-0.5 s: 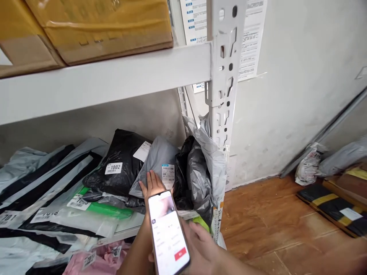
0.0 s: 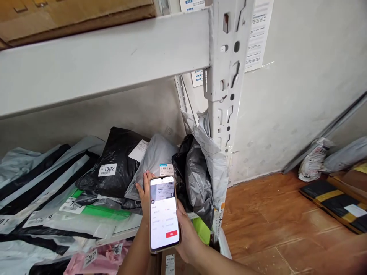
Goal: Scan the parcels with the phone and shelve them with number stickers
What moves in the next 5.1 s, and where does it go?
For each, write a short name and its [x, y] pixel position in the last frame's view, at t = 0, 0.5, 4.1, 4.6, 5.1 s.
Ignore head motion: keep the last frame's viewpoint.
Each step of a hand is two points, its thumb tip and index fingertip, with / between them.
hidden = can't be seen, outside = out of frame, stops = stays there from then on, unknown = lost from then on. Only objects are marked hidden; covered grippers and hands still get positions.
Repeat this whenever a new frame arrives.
smartphone: [164, 213] [166, 211] outside outside [157, 219]
small black mailer bag: [181, 164] [181, 164] hidden [161, 172] [163, 160]
right hand: [177, 208]/[168, 196] [180, 203]/[169, 193] outside outside/[175, 263] [161, 230]/[161, 210]

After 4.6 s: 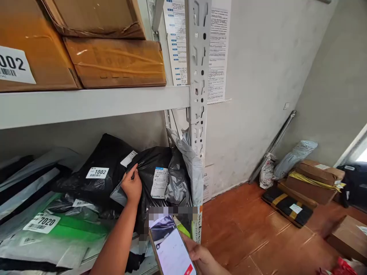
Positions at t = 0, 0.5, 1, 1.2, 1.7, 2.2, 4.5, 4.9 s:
smartphone: [171, 246] [153, 206] [158, 206] [158, 206] [159, 204] [163, 210] hidden [196, 214]
light grey mailer bag: [122, 189] [121, 192] [121, 193] [121, 192] [121, 192] [122, 191] [130, 184] [130, 184]
small black mailer bag: [152, 176] [154, 166] [154, 165] [154, 165] [155, 164] [154, 166] [141, 185] [141, 185]
shiny dark grey mailer bag: [179, 182] [179, 182] [179, 182] [179, 182] [179, 182] [179, 182] [173, 194] [164, 192]
left hand: [137, 170]/[138, 165] [137, 171]/[139, 166] [138, 170]/[140, 166] [138, 170]/[140, 166] [138, 171]/[141, 166] [138, 171]/[141, 166] [163, 188]/[155, 192] [160, 201]/[151, 208]
right hand: [190, 261]/[167, 235] [158, 211]/[155, 202] [161, 213]/[161, 197] [161, 213]/[160, 197] [163, 213]/[161, 197] [167, 232]/[165, 201] unknown

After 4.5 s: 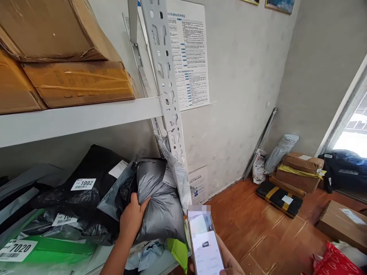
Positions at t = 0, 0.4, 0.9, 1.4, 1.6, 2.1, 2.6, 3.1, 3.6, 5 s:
smartphone: hidden [172, 218] [164, 206] [165, 205] [167, 205] [170, 208] [174, 208] [174, 207] [174, 208] hidden
shiny dark grey mailer bag: [158, 200] [148, 199] [142, 198] [142, 200] [143, 200] [145, 200] [147, 198] [146, 198] [145, 198] [165, 197]
left hand: [147, 196]/[139, 201] [144, 210]/[136, 218] [144, 210]/[136, 218] [144, 211]/[136, 219] [144, 210]/[136, 219] [144, 209]/[136, 219] [145, 209]/[137, 217] [145, 208]/[137, 215] [145, 208]/[137, 215] [163, 177]/[159, 175]

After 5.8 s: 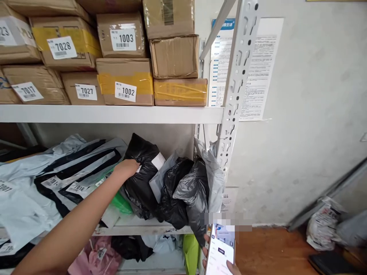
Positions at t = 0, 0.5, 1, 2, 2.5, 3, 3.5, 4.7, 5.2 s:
black mailer bag with sticker 1002: [140, 172] [143, 162] stops
white mailer bag: [161, 244] [161, 244] [161, 244] [161, 244] [161, 244] [161, 244] [161, 244] [161, 236] [163, 248]
left hand: [142, 163]/[138, 167] [196, 219]/[209, 198] outside unknown

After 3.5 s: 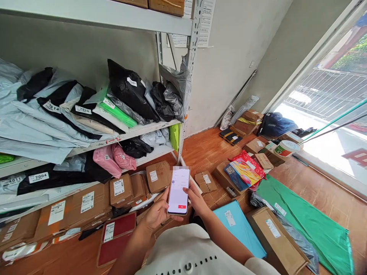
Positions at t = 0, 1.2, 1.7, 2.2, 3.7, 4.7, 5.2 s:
smartphone: [179, 191] hidden [204, 150] [180, 157] [169, 135] [169, 135] [172, 138]
white mailer bag: [153, 139] [156, 138] [160, 144] [158, 145] [152, 151] [153, 151] [156, 151]
left hand: [170, 206]/[172, 183] [171, 131]/[166, 131] [164, 140]/[162, 142] [157, 136]/[159, 132] [155, 141]/[154, 137] stops

